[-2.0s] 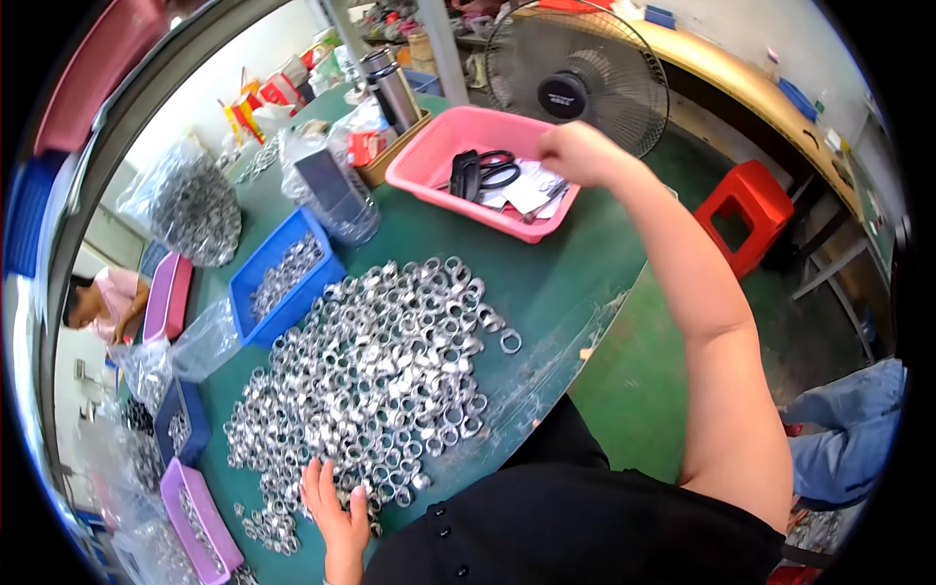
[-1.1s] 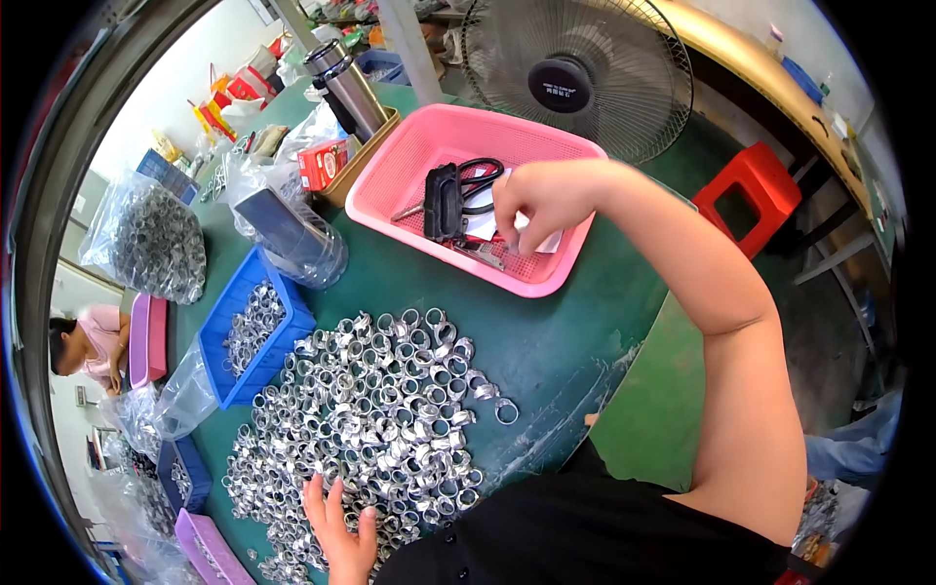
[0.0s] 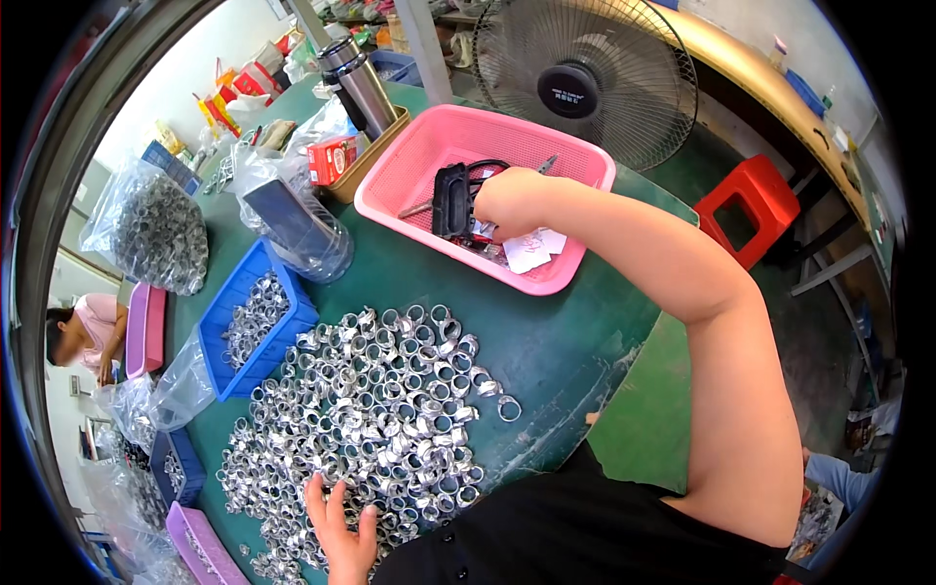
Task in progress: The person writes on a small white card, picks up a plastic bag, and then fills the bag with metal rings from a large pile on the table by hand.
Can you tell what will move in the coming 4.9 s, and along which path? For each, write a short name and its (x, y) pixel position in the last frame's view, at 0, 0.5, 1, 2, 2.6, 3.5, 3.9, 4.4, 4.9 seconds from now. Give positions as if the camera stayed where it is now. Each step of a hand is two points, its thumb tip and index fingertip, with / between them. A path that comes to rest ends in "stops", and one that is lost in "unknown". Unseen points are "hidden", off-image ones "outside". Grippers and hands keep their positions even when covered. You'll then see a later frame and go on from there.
gray pen: (532, 178) (533, 179) (529, 174) (532, 182) (539, 184) (512, 201) (513, 202) (519, 206) (496, 208)
right hand: (504, 238)/(495, 224) (502, 233)/(497, 224) (504, 233)/(500, 226) (513, 218)/(507, 217) (524, 213)/(512, 211) (521, 214)/(516, 205) (523, 207)/(519, 204) (523, 231)/(516, 210) (513, 230)/(510, 212)

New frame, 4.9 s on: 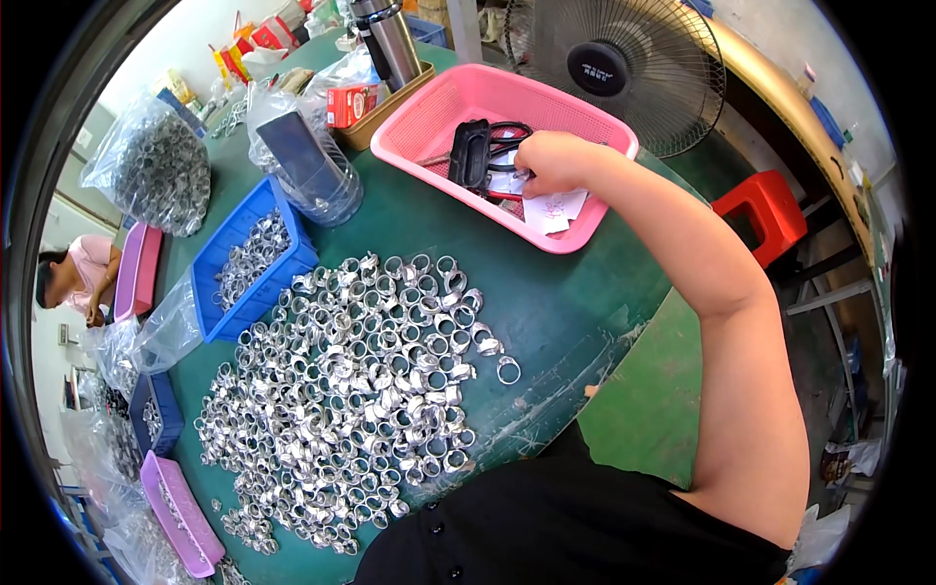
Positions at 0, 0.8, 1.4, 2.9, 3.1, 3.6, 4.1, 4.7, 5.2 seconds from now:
gray pen: (524, 173) (534, 173) (537, 174) (565, 135) (572, 144) (629, 154) (597, 134) (593, 137) (561, 150)
small white card: hidden hidden hidden (524, 143) (524, 138) (492, 149) (538, 167) (534, 181) (539, 199)
left hand: (337, 526)/(314, 523) (338, 527)/(314, 524) (339, 529)/(314, 525) (420, 363)/(410, 339) (495, 211)/(481, 174) (481, 158)/(487, 164) (516, 168)/(528, 164) (515, 165)/(531, 172) (530, 172)/(526, 141)
right hand: (539, 196)/(538, 178) (543, 192)/(536, 176) (548, 191)/(542, 179) (556, 150)/(555, 139) (553, 155)/(554, 144) (591, 177)/(581, 172) (562, 164)/(552, 155) (553, 166)/(545, 175) (543, 171)/(536, 166)

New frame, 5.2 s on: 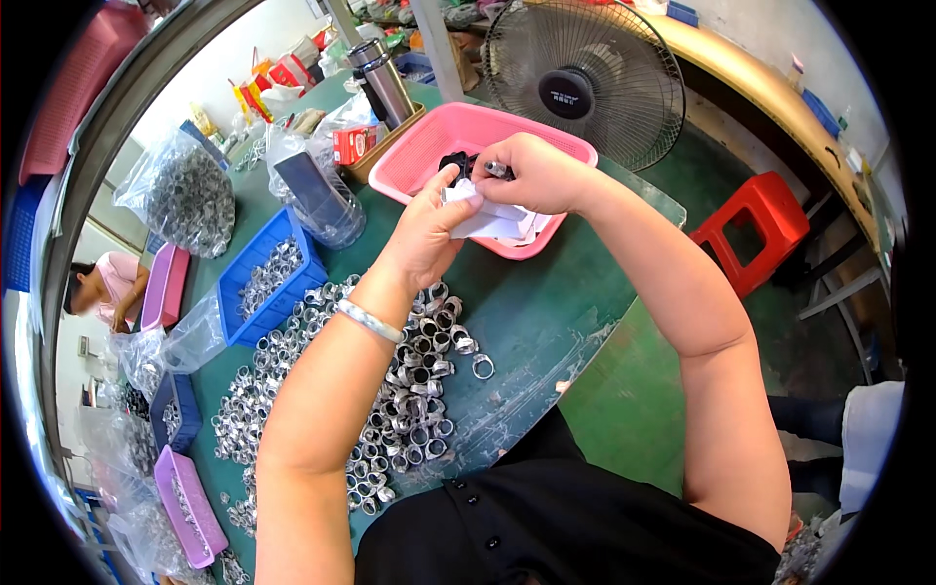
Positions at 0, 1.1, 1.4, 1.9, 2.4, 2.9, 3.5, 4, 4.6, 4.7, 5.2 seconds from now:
gray pen: (499, 170) (614, 206) (596, 264) (561, 285) (545, 287) (542, 294) (544, 290) (551, 278) (549, 184) (539, 189) (543, 216)
small white card: (486, 214) (523, 309) (539, 302) (505, 315) (498, 320) (495, 318) (497, 317) (506, 317) (520, 305) stops
left hand: (473, 191)/(476, 166) (514, 326)/(501, 289) (519, 320)/(509, 276) (510, 348)/(516, 325) (510, 357)/(512, 326) (511, 358)/(514, 327) (513, 357)/(513, 326) (513, 357)/(513, 328) (501, 319)/(500, 305) (503, 316)/(503, 300) (501, 313)/(500, 287)
right hand: (484, 189)/(480, 186) (591, 213)/(593, 218) (553, 270)/(568, 271) (507, 299)/(520, 290) (496, 303)/(517, 300) (497, 309)/(519, 306) (502, 303)/(522, 302) (507, 294)/(525, 296) (554, 158)/(545, 152) (564, 167)/(556, 158) (531, 212)/(526, 190)

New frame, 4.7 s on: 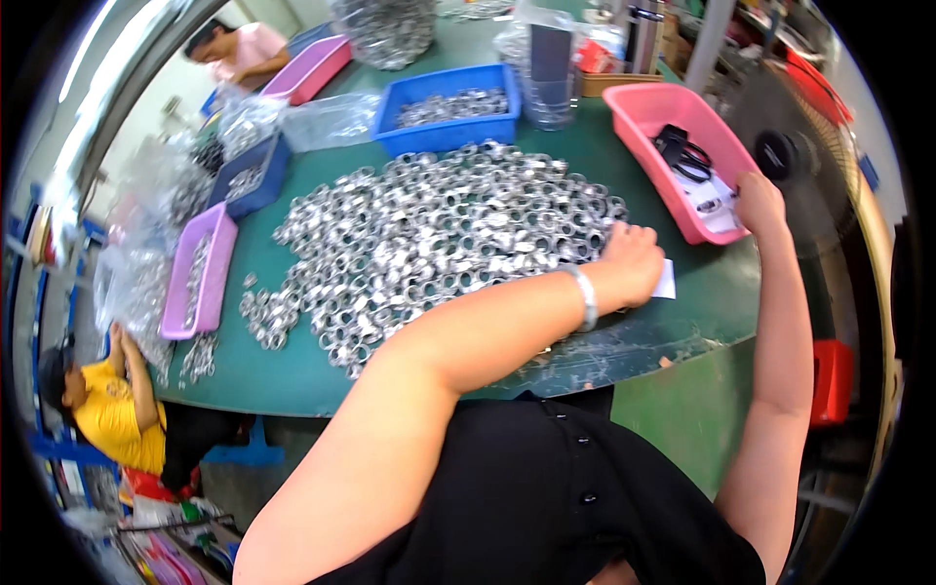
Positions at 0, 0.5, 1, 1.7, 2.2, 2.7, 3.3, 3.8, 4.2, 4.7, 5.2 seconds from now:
gray pen: (717, 203) (722, 223) (722, 223) (722, 223) (722, 223) hidden hidden hidden hidden hidden hidden
small white card: (660, 279) (660, 278) (676, 280) (652, 257) (669, 245) (661, 243) stops
left hand: (639, 276)/(645, 265) (638, 273)/(648, 253) (662, 281)/(663, 267) (646, 237)/(648, 213) (655, 219)/(652, 195) (599, 235)/(598, 210) (324, 339)/(317, 318) (293, 371)/(274, 356) (283, 377)/(267, 362) (285, 380)/(271, 366) (291, 375)/(275, 362)
right hand: (744, 202)/(742, 191) (716, 213)/(720, 195) (689, 272)/(690, 243) (671, 273)/(680, 260) (650, 289)/(662, 265) (657, 286)/(671, 267) (602, 244)/(606, 206) (145, 57)/(128, 26) (143, 66)/(135, 34) (116, 99)/(108, 66) (184, 160)/(153, 119)

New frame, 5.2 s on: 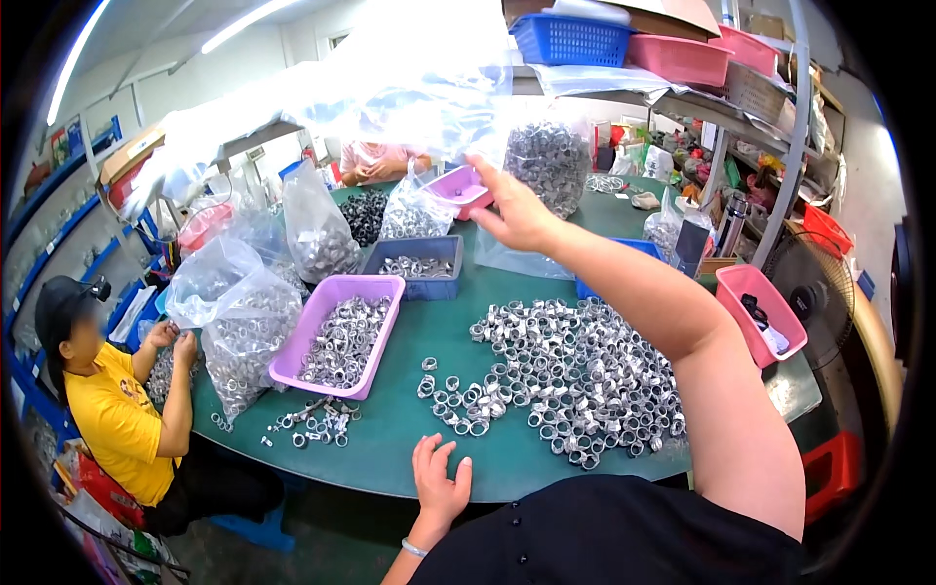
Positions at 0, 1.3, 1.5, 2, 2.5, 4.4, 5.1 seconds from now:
clear plastic bag: (417, 102) (402, 506) (424, 542) (415, 543) (396, 502) (436, 482) (397, 467)
handful of metal rings: hidden (492, 401) (492, 401) (492, 401) (473, 409) (446, 425) (449, 464)
left hand: (466, 461)/(452, 446) (343, 569)/(342, 559) outside (379, 569)/(366, 538) (361, 557)/(349, 520) (414, 457)/(403, 429) (340, 496)/(320, 468)
right hand: (474, 213)/(469, 153) (512, 472)/(502, 465) (474, 542)/(463, 540) (497, 535)/(469, 528) (457, 440)/(440, 413) (418, 406)/(413, 401) (420, 416)/(399, 386)

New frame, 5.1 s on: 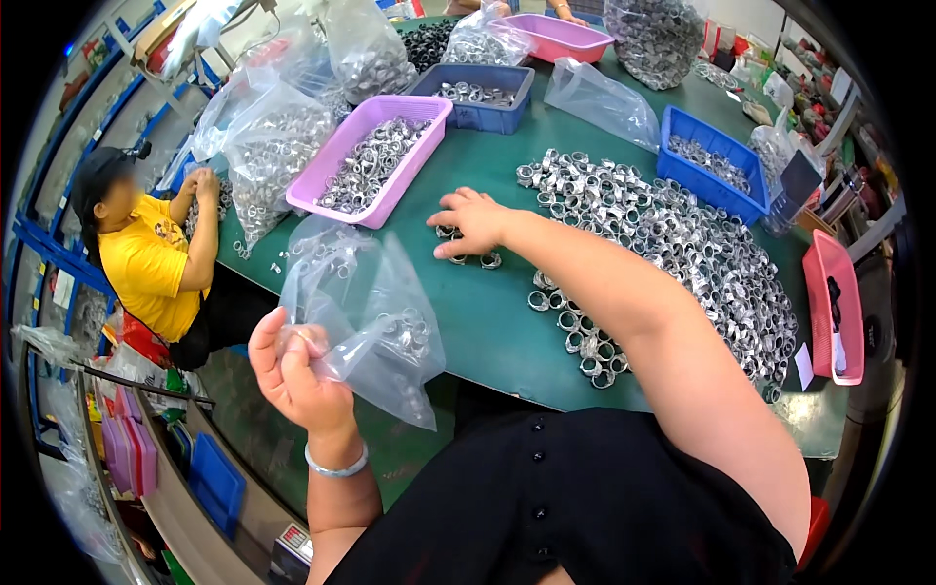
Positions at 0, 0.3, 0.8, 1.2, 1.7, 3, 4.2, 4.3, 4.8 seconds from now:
clear plastic bag: (363, 319) (328, 325) (348, 154) (430, 103) (426, 108) (399, 113) (537, 118) stops
handful of metal rings: (402, 333) (398, 367) (376, 319) (468, 215) (461, 225) (450, 217) (463, 219) stops
handful of metal rings: (465, 243) (474, 268) (471, 264) (507, 192) outside (452, 191) hidden hidden hidden
left hand: (290, 342)/(274, 308) (221, 355)/(203, 314) (146, 26)/outside (303, 52)/(315, 18) (320, 21)/outside (333, 68)/(326, 71) (564, 355)/(574, 287) (565, 364)/(572, 289) (567, 332)/(570, 295)
right hand: (435, 260)/(422, 222) (464, 290)/(452, 262) (463, 277)/(459, 258) (495, 189)/(502, 182) outside (506, 24)/(485, 18) (583, 354)/(573, 322) (585, 349)/(575, 317) (586, 336)/(577, 309)

